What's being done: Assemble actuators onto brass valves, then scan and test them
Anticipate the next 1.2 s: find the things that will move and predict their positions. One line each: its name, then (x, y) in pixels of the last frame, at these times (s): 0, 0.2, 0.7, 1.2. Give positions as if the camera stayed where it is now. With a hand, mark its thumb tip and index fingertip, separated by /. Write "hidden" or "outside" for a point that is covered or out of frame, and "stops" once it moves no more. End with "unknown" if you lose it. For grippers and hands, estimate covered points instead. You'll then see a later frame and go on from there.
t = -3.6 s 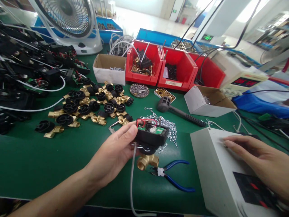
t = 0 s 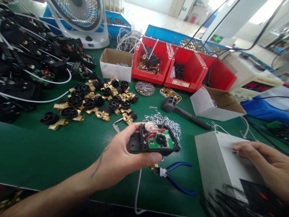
left hand: (160, 156)/(158, 130) (164, 159)/(158, 130) (162, 161)/(157, 128) (150, 127)/(161, 133)

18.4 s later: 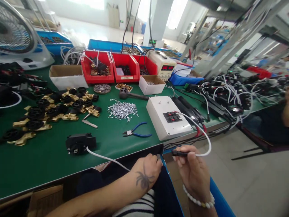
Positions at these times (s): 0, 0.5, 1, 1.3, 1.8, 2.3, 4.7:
black actuator with white cable: (81, 143) (82, 144) (73, 140) (72, 140) (62, 146) (57, 145) (112, 145)
white test cable with black connector: (208, 148) (206, 149) (208, 146) (205, 145) (205, 143) (201, 141) hidden
left hand: (154, 168)/(154, 168) (148, 171)/(148, 171) (150, 157)/(152, 154) (148, 157)/(150, 155) (144, 157)/(150, 155) (144, 156)/(151, 154) (122, 146)/(127, 133)
right hand: (189, 152)/(181, 151) (174, 155)/(171, 150) (187, 153)/(179, 150) (180, 151)/(174, 148) (178, 151)/(171, 150) (174, 149)/(168, 151) (150, 134)/(124, 141)

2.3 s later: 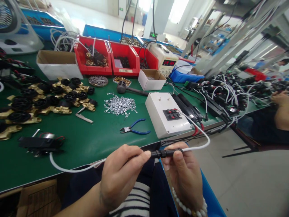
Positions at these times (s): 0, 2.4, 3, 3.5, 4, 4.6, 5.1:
black actuator with white cable: (42, 143) (94, 149) (112, 160) (112, 163) (114, 163) (116, 161) (118, 162)
white test cable with black connector: (208, 142) hidden (176, 135) stops
left hand: (144, 155)/(152, 154) (121, 144)/(126, 130) (112, 155)/(117, 154) (118, 161)/(114, 164) (116, 164)/(117, 166) (117, 160)/(122, 156) (120, 159)/(127, 153)
right hand: (177, 149)/(170, 151) (151, 132)/(123, 139) (151, 149)/(133, 132) (153, 153)/(135, 134) (152, 156)/(133, 137) (148, 158)/(132, 139) (143, 160)/(129, 142)

